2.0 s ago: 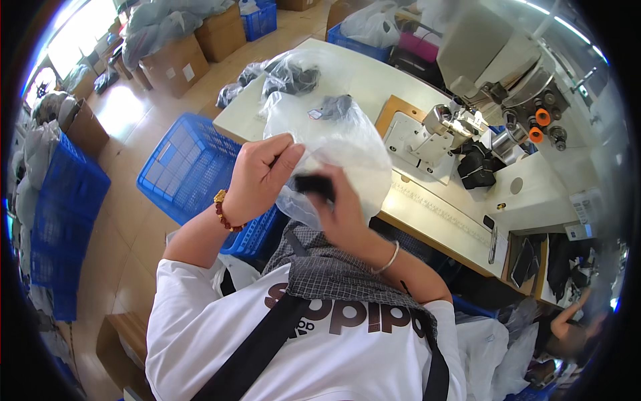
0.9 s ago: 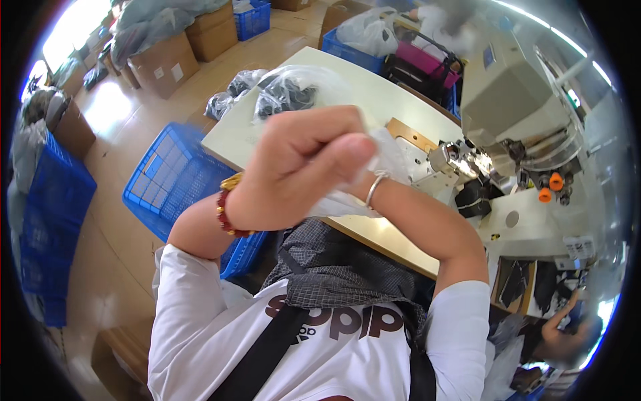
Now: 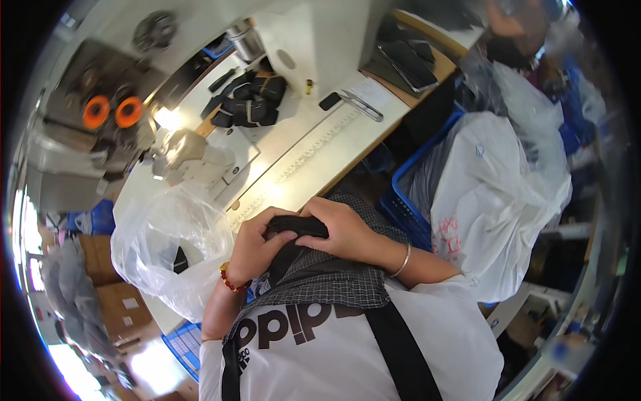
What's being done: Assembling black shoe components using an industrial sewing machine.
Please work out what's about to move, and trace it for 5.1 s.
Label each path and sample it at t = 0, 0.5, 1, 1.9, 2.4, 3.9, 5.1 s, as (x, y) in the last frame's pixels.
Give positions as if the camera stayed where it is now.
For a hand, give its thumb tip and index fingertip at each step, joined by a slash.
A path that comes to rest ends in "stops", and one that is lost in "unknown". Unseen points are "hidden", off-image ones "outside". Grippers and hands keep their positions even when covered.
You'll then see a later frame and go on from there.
stack of small black pieces: (297, 227) (276, 213) (286, 217) (286, 205) (283, 209) (250, 200) (153, 285)
left hand: (294, 236)/(294, 215) (262, 213)/(276, 204) (272, 216)/(287, 210) (271, 206)/(283, 195) (270, 210)/(286, 196) (249, 211)/(241, 194) (183, 322)/(181, 320)
right hand: (302, 239)/(306, 218) (347, 145)/(349, 131) unknown

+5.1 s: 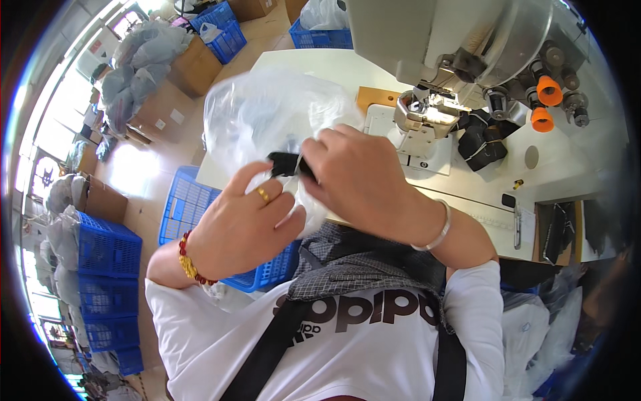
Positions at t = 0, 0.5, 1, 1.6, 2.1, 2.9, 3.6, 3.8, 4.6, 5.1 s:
translucent plastic bag: (275, 125) (259, 120) (309, 143) (318, 154) (242, 197) (256, 194) (286, 163) (310, 153) (300, 184) (310, 172)
stack of small black pieces: (290, 165) (261, 167) hidden hidden hidden hidden hidden hidden hidden hidden
left hand: (279, 225)/(281, 222) (225, 189)/(227, 182) (288, 198)/(268, 128) (311, 195)/(320, 203) (234, 201)/(232, 187) (240, 186)/(238, 186) (255, 133)/(268, 126) (287, 124)/(289, 124) (278, 169)/(288, 169) (292, 151)/(290, 141)
right hand: (311, 174)/(320, 161) (268, 174)/(273, 162) (337, 173)/(341, 164) (297, 273)/(252, 274) (288, 223)/(293, 227) (257, 192)/(240, 168) (271, 154)/(269, 144) (296, 138)/(302, 131) (300, 158)/(301, 152) (298, 143)/(306, 138)

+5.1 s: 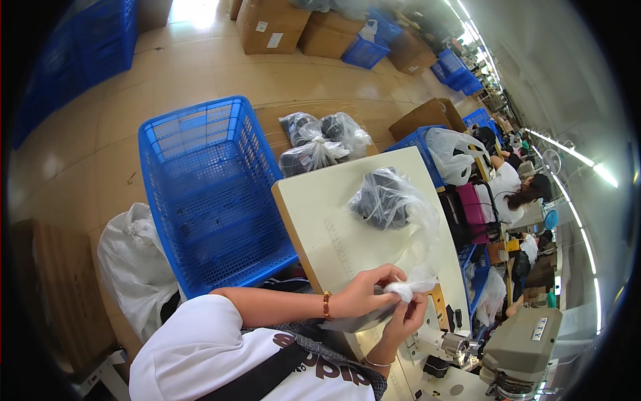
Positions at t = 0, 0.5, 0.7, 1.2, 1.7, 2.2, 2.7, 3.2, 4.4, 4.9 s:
translucent plastic bag: (376, 309) (366, 322) (384, 319) (332, 149) (398, 144) (363, 176) (387, 204) (395, 171) hidden hidden
clear plastic bag of black bundles: (388, 200) (388, 200) (388, 200) (388, 200) (388, 200) (388, 200) (388, 200) (388, 200) (388, 200) (423, 241)
left hand: (396, 300)/(399, 288) (384, 324)/(379, 325) (371, 334)/(375, 323) (348, 121)/(359, 126) (415, 121)/(407, 122) (373, 166)/(376, 165) (376, 202)/(380, 199) (390, 169)/(391, 168) (404, 186)/(415, 168) (465, 188)/(464, 198)
right hand: (404, 299)/(408, 298) (394, 303)/(398, 307) (396, 303)/(397, 306) (369, 297)/(362, 287) (362, 296)/(354, 298) (365, 293)/(357, 295) (368, 294)/(364, 295) (371, 291)/(374, 293) (339, 263)/(341, 260) (385, 270)/(409, 261)

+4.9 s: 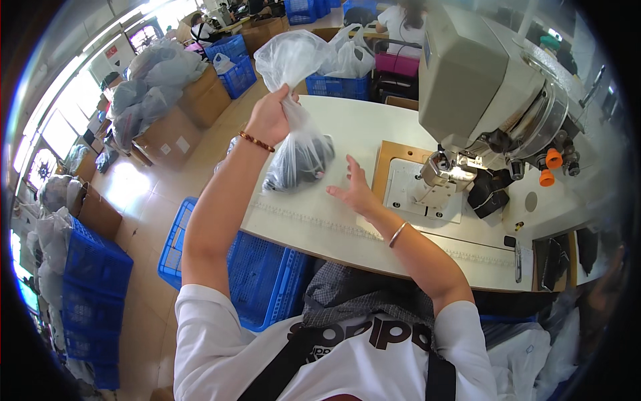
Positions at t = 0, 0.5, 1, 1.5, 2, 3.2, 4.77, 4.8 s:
clear plastic bag of black bundles: (298, 145) (315, 187) (310, 198) (289, 153) (314, 172) (330, 129) (302, 148) (301, 149)
left hand: (284, 85)/(291, 89) (266, 128)/(272, 126) (289, 194)/(290, 193) (260, 162)/(258, 164) (298, 154)/(294, 156) (282, 24)/(294, 27) (297, 150)/(286, 159) (295, 150)/(285, 160)
right hand: (328, 186)/(350, 159) (346, 209)/(356, 186) (292, 182)/(296, 149) (358, 177)/(356, 165) (385, 251)/(388, 238) (349, 243)/(354, 214) (373, 224)/(380, 182) (380, 241)/(388, 192)

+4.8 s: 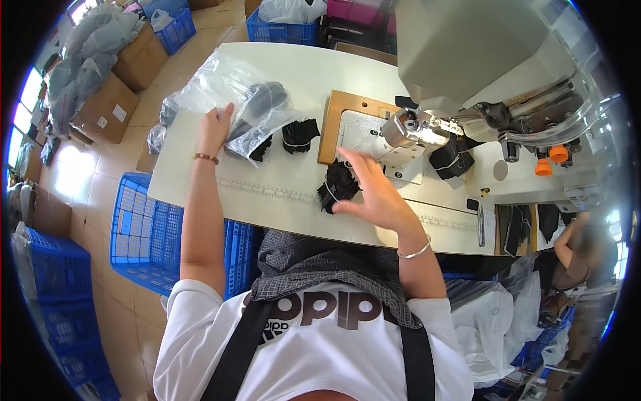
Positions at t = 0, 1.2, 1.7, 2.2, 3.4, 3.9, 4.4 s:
banded bundle of black pieces: (338, 186) (370, 194) (366, 193) (358, 195) stops
large white woven sack: (483, 331) (483, 331) (483, 331) (483, 331) (483, 331) (458, 341) (484, 341)
left hand: (231, 105)/(220, 117) (361, 208)/(365, 177) (346, 186)/(345, 180) (341, 201)/(346, 177) (348, 206)/(348, 174) (408, 277)/(426, 275) (452, 336)/(465, 335)
right hand: (334, 207)/(341, 151) (394, 220)/(405, 190) (369, 208)/(383, 198) (368, 208)/(377, 204) (481, 276)/(493, 277) (466, 332)/(479, 334) (410, 314)/(428, 299)

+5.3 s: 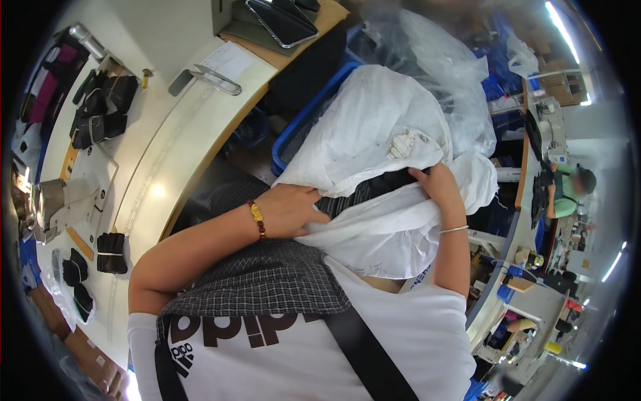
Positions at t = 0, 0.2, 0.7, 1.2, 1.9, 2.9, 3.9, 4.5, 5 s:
large white woven sack: (381, 165) (382, 166) (383, 177) (389, 189) (391, 188) (394, 173) (383, 196) (379, 188) (378, 187)
flat black shoe panel: hidden hidden hidden hidden (403, 187) (398, 167) (387, 148) (389, 147) (390, 153)
left hand: (305, 233)/(323, 224) (295, 236)/(307, 233) (307, 240)/(323, 229) (325, 270)/(348, 285) (361, 268)/(364, 255) (343, 224)/(365, 201) (340, 173)/(345, 158) (353, 168)/(335, 172) (352, 183)/(341, 182)
right hand: (411, 178)/(425, 164) (394, 164)/(399, 140) (402, 235)/(425, 224) (403, 246)/(407, 234) (421, 209)/(431, 197) (424, 152)/(428, 143) (407, 128)/(414, 130) (415, 125)/(411, 135) (418, 132)/(416, 140)

